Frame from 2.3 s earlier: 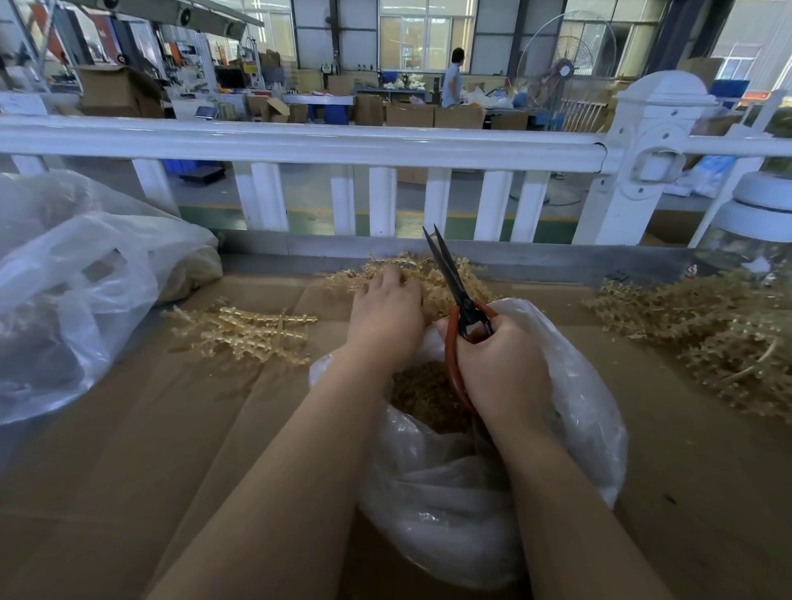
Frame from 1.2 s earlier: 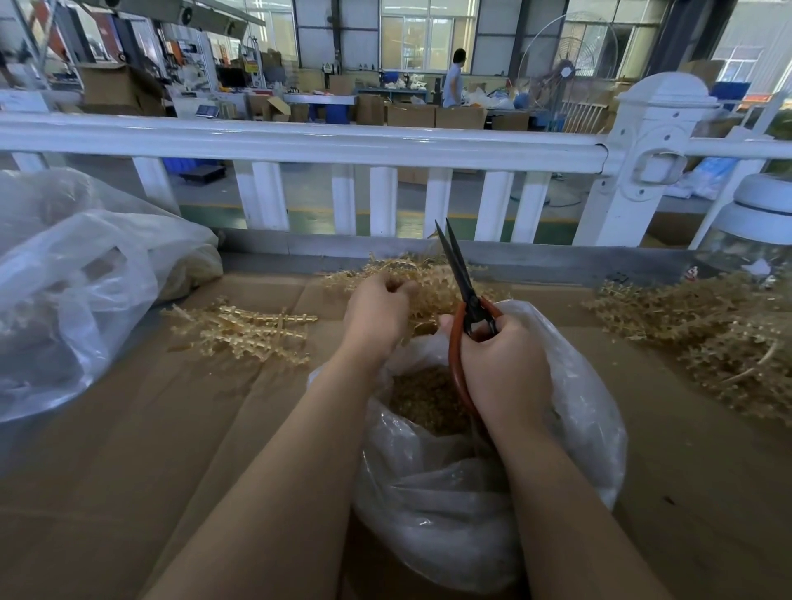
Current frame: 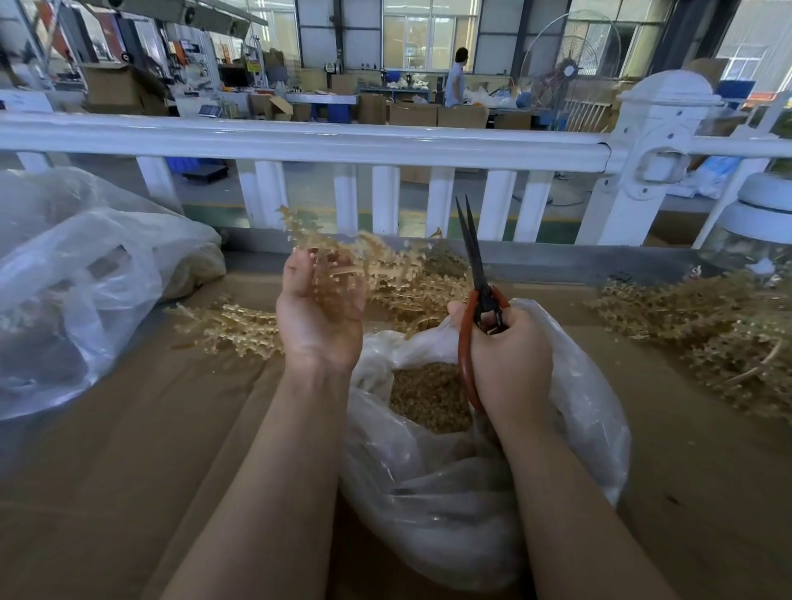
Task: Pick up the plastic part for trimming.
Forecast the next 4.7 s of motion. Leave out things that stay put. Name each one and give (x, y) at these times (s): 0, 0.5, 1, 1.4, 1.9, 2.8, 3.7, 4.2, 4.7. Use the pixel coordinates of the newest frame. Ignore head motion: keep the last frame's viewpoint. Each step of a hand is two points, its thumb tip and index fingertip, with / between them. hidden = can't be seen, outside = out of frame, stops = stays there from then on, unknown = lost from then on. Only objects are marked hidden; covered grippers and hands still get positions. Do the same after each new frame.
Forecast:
red-handled scissors: (483, 293) (464, 292) (497, 278) (509, 279) (512, 280) (504, 282) (530, 270) (502, 273) (499, 274)
gold plastic sprig: (346, 257) (396, 280) (422, 296) (434, 324) (431, 316) (421, 322) (447, 305) (442, 302) (420, 304)
left hand: (317, 249)/(321, 248) (358, 259)/(366, 249) (392, 276)/(390, 275) (473, 334)/(458, 309) (426, 292)/(423, 287) (375, 310)/(384, 290) (464, 317)/(453, 322) (449, 304)/(436, 310) (436, 291)/(430, 290)
right hand: (454, 298)/(466, 324) (437, 304)/(435, 318) (445, 320)/(460, 314) (454, 310)/(473, 313) (461, 309)/(477, 315) (460, 307)/(476, 315) (472, 293)/(475, 292) (445, 316)/(460, 306) (464, 291)/(459, 312)

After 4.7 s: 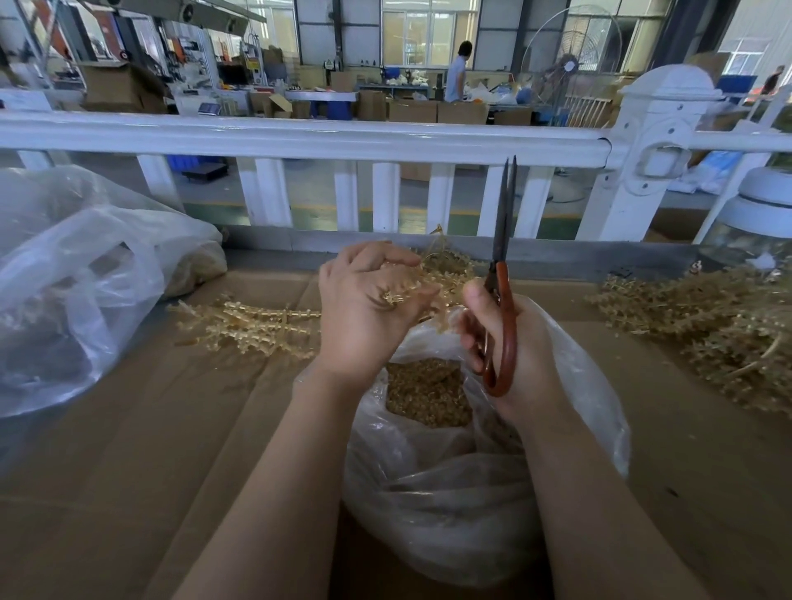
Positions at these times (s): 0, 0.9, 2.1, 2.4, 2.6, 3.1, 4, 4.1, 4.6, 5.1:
red-handled scissors: (499, 270) (488, 271) (476, 276) (470, 279) (472, 281) (449, 306) (436, 320) stops
gold plastic sprig: (421, 299) (428, 326) (404, 318) (395, 317) (374, 308) (356, 302) (347, 301) stops
left hand: (436, 287)/(430, 286) (450, 346)/(428, 327) (434, 327)/(427, 321) (425, 321)/(420, 316) (411, 308)/(405, 302) (392, 298)/(383, 288) (384, 295)/(380, 287) (382, 294)/(377, 287) (382, 294)/(376, 292) (387, 309)/(388, 300)
right hand: (464, 286)/(459, 307) (437, 314)/(450, 306) (433, 314)/(450, 309) (428, 310)/(449, 306) (434, 302)/(452, 301) (420, 332)/(444, 321) (407, 346)/(441, 334) (409, 348)/(439, 331) (413, 348)/(439, 330) (411, 345)/(448, 332)

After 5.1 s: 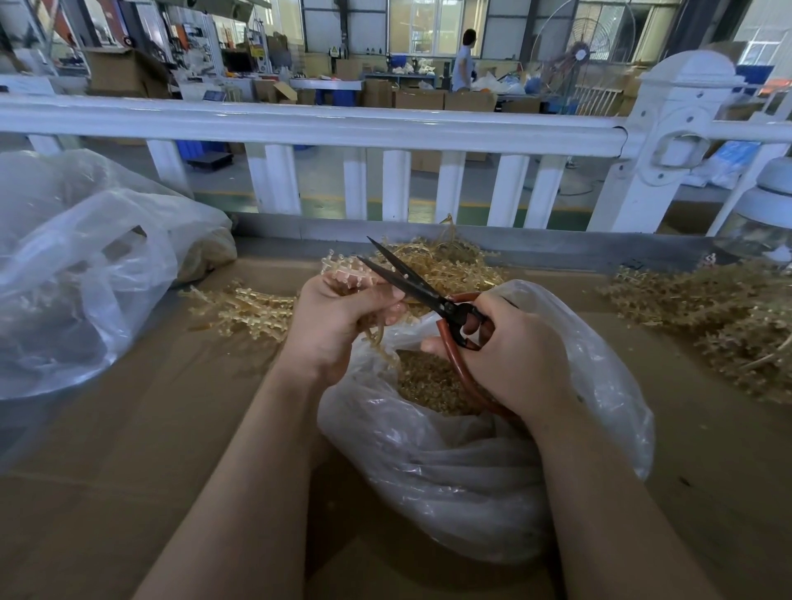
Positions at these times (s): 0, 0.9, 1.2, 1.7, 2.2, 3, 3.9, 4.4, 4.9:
gold plastic sprig: (364, 289) (367, 294) (370, 294) (370, 295) (373, 295) (382, 307) (390, 310) stops
left hand: (401, 296)/(402, 288) (399, 299)/(406, 297) (399, 302)/(407, 297) (397, 299)/(404, 295) (400, 310)/(409, 300) (387, 281)/(396, 279) (399, 294)/(404, 291) (409, 303)/(413, 297) (399, 293)/(403, 294)

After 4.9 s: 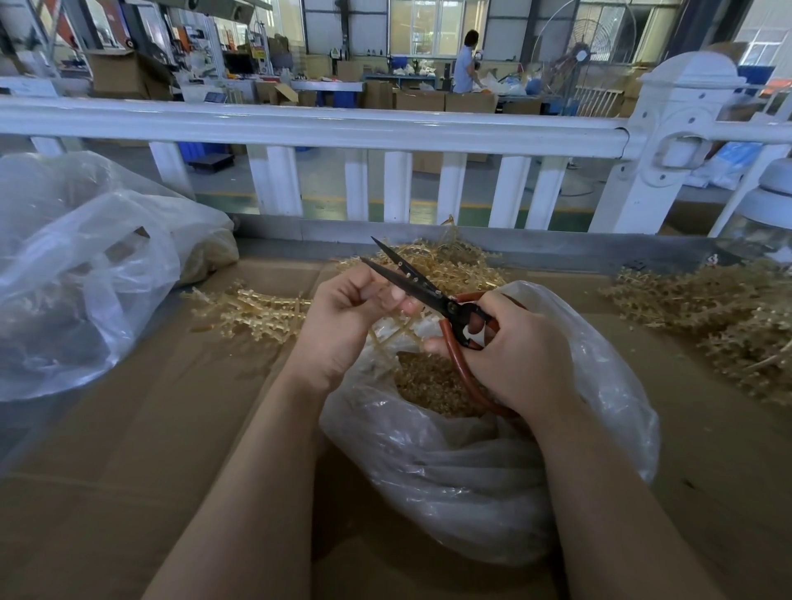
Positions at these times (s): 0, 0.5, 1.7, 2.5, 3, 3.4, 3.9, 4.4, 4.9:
red-handled scissors: (452, 307) (452, 307) (452, 305) (460, 298) (474, 285) (505, 271) (516, 266) (478, 282) (452, 305)
gold plastic sprig: (396, 314) (400, 315) (410, 315) (405, 321) (419, 321) (447, 290) (438, 289) (379, 251) (370, 258)
left hand: (400, 295)/(404, 296) (406, 300)/(412, 295) (412, 293)/(430, 293) (401, 283)/(415, 295) (417, 286)/(432, 291) (426, 279)/(394, 258) (457, 335)/(459, 330) (407, 282)/(407, 276) (400, 284)/(401, 276)
right hand: (428, 333)/(461, 324) (424, 335)/(458, 319) (427, 335)/(453, 309) (428, 327)/(455, 324) (444, 310)/(452, 300) (464, 295)/(471, 302) (474, 285)/(483, 314) (441, 310)/(460, 314) (428, 333)/(456, 317)

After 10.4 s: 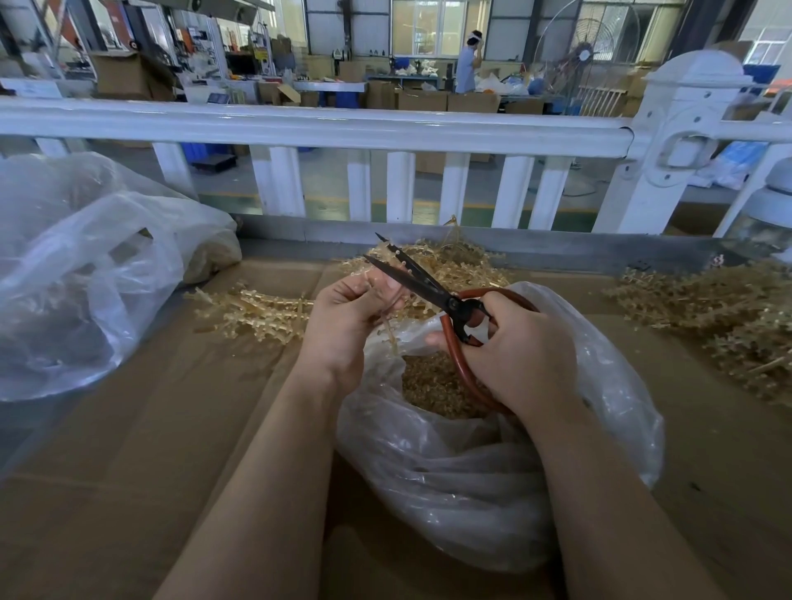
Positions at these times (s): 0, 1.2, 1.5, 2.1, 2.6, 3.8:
red-handled scissors: (453, 304) (456, 306) (455, 308) (455, 305) (456, 304) (467, 290)
gold plastic sprig: (386, 292) (397, 307) (395, 308) (403, 314) (408, 316) (423, 314)
left hand: (403, 285)/(411, 283) (393, 275)/(398, 272) (388, 272)/(393, 281) (399, 280)/(409, 286) (404, 287)/(411, 289) (414, 280)/(418, 275)

